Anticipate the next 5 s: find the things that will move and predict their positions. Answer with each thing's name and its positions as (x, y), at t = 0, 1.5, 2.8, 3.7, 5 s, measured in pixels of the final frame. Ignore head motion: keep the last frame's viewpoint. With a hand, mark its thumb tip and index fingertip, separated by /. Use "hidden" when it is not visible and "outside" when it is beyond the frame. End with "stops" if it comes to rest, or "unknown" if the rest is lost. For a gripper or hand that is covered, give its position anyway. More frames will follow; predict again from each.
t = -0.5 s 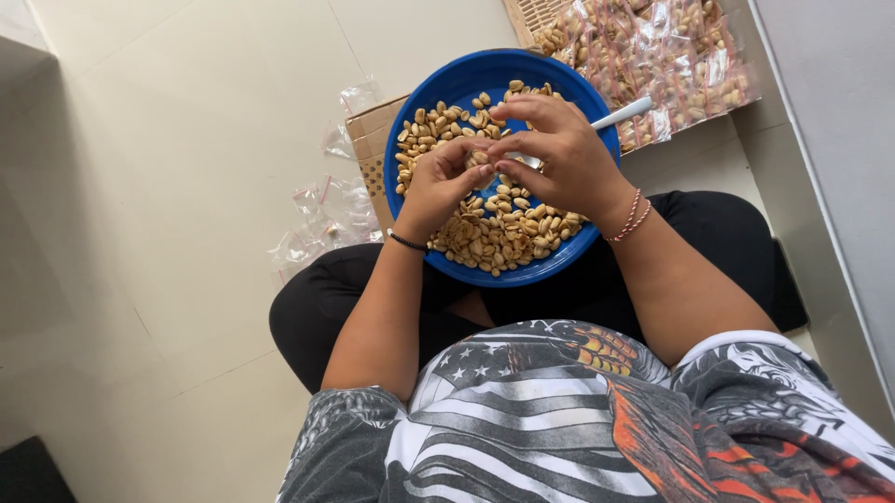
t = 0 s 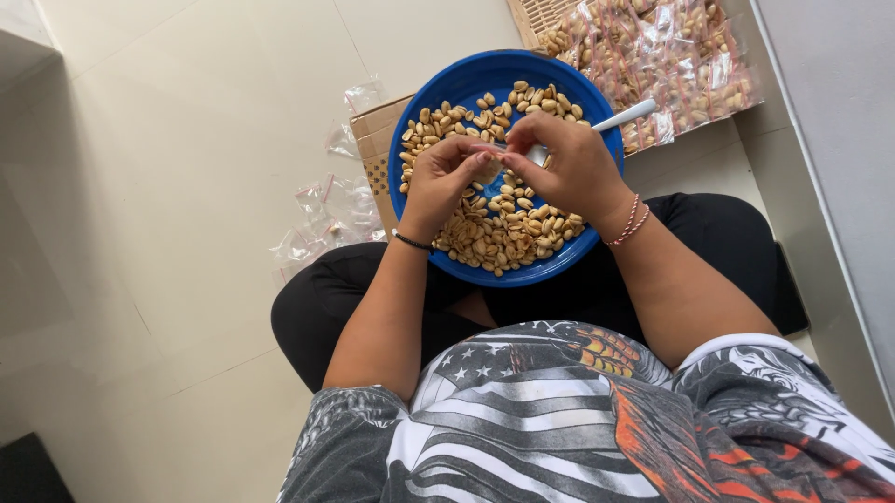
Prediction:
small clear bag of peanuts: (489, 163) (488, 161) (474, 143) (486, 145) (483, 154)
left hand: (490, 155)/(492, 145) (487, 151)/(483, 141) (488, 162)/(472, 124) (492, 167)/(472, 142) (486, 156)/(485, 146)
right hand: (507, 156)/(509, 151) (495, 157)/(503, 161) (487, 172)/(493, 150) (490, 159)/(504, 154) (488, 172)/(495, 160)

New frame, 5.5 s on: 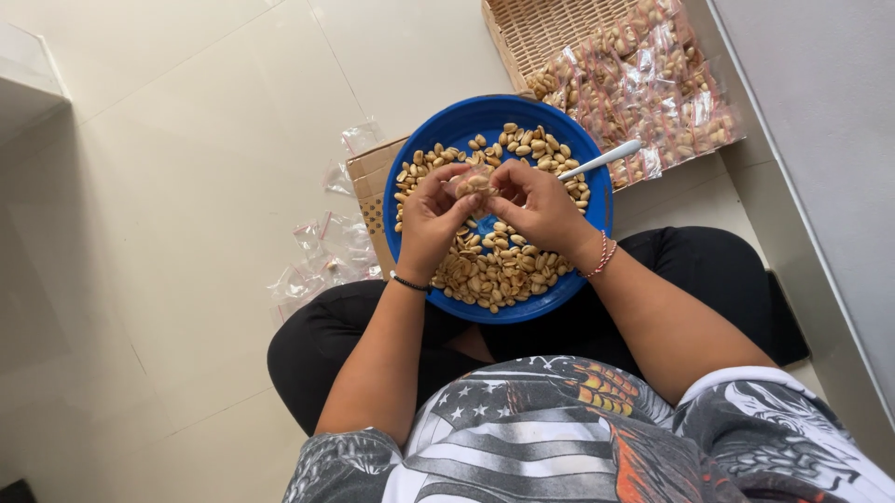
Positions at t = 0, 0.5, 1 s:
small clear bag of peanuts: (473, 186) (505, 189) (561, 42)
left hand: (485, 196)/(474, 169) (498, 218)/(476, 167) (428, 177)/(414, 147)
right hand: (486, 202)/(492, 193) (522, 180)/(526, 175) (572, 35)/(573, 25)

